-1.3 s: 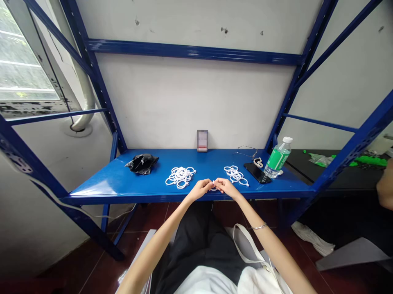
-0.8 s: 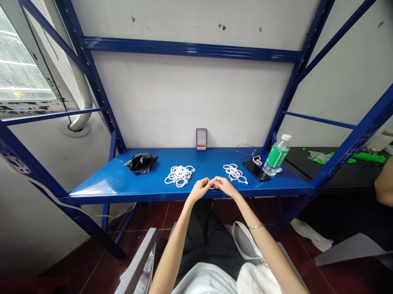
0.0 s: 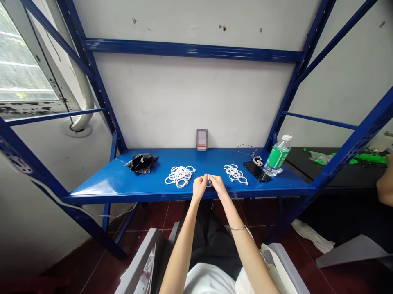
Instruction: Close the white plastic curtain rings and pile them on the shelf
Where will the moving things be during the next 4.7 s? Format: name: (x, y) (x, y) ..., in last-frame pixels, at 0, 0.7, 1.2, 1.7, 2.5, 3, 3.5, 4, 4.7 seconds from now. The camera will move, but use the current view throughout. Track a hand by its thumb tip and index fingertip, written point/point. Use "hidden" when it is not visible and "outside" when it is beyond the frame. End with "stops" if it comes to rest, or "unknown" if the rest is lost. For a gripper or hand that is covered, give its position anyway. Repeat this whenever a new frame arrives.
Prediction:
white plastic curtain ring: (208, 182) (208, 179) (210, 178) (187, 174) (182, 168) hidden hidden hidden hidden
white plastic curtain ring: hidden hidden hidden hidden hidden (223, 167) (206, 171) (207, 176) (208, 180)
left hand: (208, 173)/(205, 185) (208, 170)/(203, 181) (207, 171)/(206, 180) (190, 174)/(193, 173) (188, 172)/(189, 166) (208, 174)/(211, 168) (205, 168)/(208, 171) (208, 172)/(209, 177) (210, 175)/(206, 184)
right hand: (207, 173)/(210, 182) (208, 171)/(211, 180) (214, 170)/(217, 179) (213, 174)/(210, 171) (215, 173)/(210, 171) (225, 167)/(221, 168) (211, 174)/(206, 176) (209, 174)/(210, 175) (210, 174)/(211, 181)

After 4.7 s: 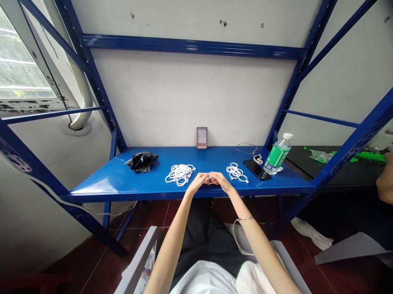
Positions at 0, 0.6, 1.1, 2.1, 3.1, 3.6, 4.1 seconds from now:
white plastic curtain ring: (209, 179) (209, 179) (210, 177) (198, 170) stops
white plastic curtain ring: hidden hidden hidden hidden (240, 169) (215, 174) (213, 181)
left hand: (211, 174)/(206, 182) (212, 173)/(205, 181) (211, 171)/(203, 180) (199, 174)/(199, 168) (205, 182)/(209, 178) (209, 183)/(213, 176) (215, 183)/(215, 185)
right hand: (210, 173)/(211, 180) (210, 172)/(215, 180) (213, 171)/(218, 180) (211, 173)/(208, 172) (240, 168)/(238, 168) (217, 174)/(216, 175) (214, 178)/(214, 179)

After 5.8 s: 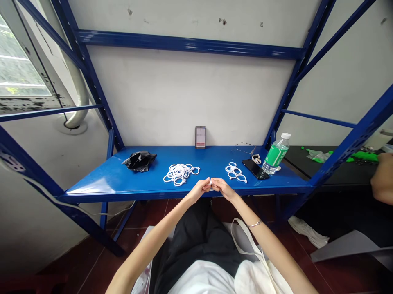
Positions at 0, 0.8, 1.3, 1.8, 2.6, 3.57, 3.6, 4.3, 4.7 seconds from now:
white plastic curtain ring: (210, 185) (207, 180) (184, 170) (182, 169) hidden hidden hidden hidden hidden
white plastic curtain ring: (232, 176) (232, 176) (230, 177) (230, 177) (209, 181) (210, 185) (210, 185) (207, 183) (182, 165)
left hand: (211, 176)/(204, 187) (207, 177)/(206, 185) (188, 174)/(191, 176) (188, 173)/(190, 176) (207, 183)/(211, 178) (211, 180)/(207, 189) (211, 180)/(207, 189) (208, 179)/(205, 187) (187, 167)/(189, 169)
right hand: (211, 179)/(216, 187) (212, 177)/(210, 181) (228, 173)/(225, 173) (228, 178)/(229, 181) (212, 179)/(211, 181) (210, 182)/(211, 187) (210, 182)/(212, 187) (214, 180)/(211, 182) (218, 175)/(212, 171)

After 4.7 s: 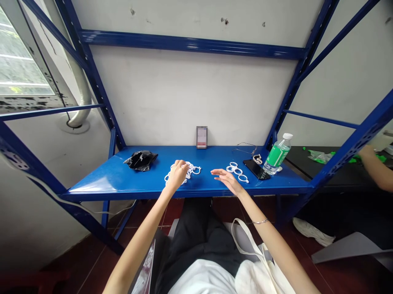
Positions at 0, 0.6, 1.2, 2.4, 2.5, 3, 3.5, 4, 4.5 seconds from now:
white plastic curtain ring: hidden (233, 167) (225, 166) (209, 183) (209, 183) (211, 185) (212, 184) (211, 184) (203, 175)
left hand: (188, 167)/(190, 168) (180, 168)/(183, 168) (189, 167)/(191, 165) (211, 182)/(210, 187) (211, 182)/(210, 187) (213, 184)/(209, 189) (218, 185)/(217, 191) (217, 186)/(209, 191) (205, 174)/(206, 178)
right hand: (219, 175)/(213, 171) (234, 170)/(229, 168) (227, 170)/(223, 171) (210, 182)/(209, 184) (211, 182)/(209, 184) (211, 184)/(211, 186) (214, 183)/(215, 187) (214, 183)/(214, 187) (216, 178)/(211, 175)

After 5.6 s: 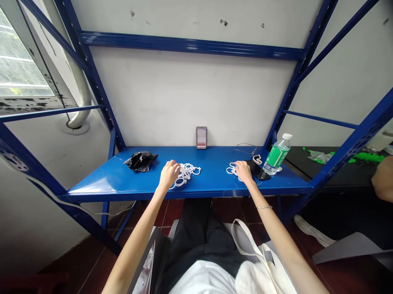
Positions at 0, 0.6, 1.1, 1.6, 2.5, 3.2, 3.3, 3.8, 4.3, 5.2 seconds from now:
white plastic curtain ring: (233, 165) (235, 165) (213, 179) (212, 183) (211, 184) (212, 184) (212, 184) (207, 182) (179, 162) hidden
left hand: (180, 167)/(181, 167) (203, 178)/(205, 179) (210, 183)/(211, 177) (212, 184)/(211, 188) (213, 184)/(208, 188) (211, 183)/(212, 189) (211, 184)/(212, 190) (208, 182)/(208, 186) (179, 165)/(181, 167) (185, 166)/(187, 165)
right hand: (237, 166)/(232, 164) (235, 165)/(235, 168) (216, 177)/(215, 180) (211, 180)/(212, 185) (211, 180)/(214, 185) (213, 179)/(214, 184) (213, 179)/(214, 185) (212, 179)/(208, 180) (218, 176)/(214, 173) (223, 172)/(218, 169)

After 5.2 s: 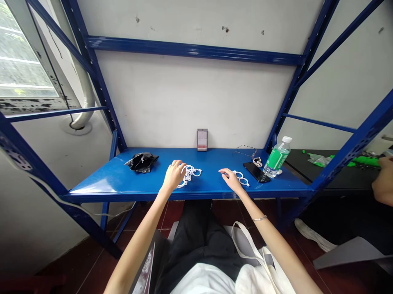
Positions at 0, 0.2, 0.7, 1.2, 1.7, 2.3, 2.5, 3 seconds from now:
white plastic curtain ring: (229, 173) (229, 173) (211, 180) (208, 183) (208, 185) stops
left hand: (186, 168)/(188, 166) (190, 169)/(192, 168) (206, 182)/(207, 178) (209, 181)/(208, 183) (210, 184)/(208, 186) (213, 187)/(211, 190) (213, 187)/(214, 191) (214, 189)/(210, 193)
right hand: (223, 174)/(218, 171) (229, 174)/(226, 173) (216, 181)/(213, 184) (210, 185)/(209, 185) (209, 184)/(208, 186) (209, 183)/(212, 188) (210, 185)/(214, 188) (211, 187)/(216, 189)

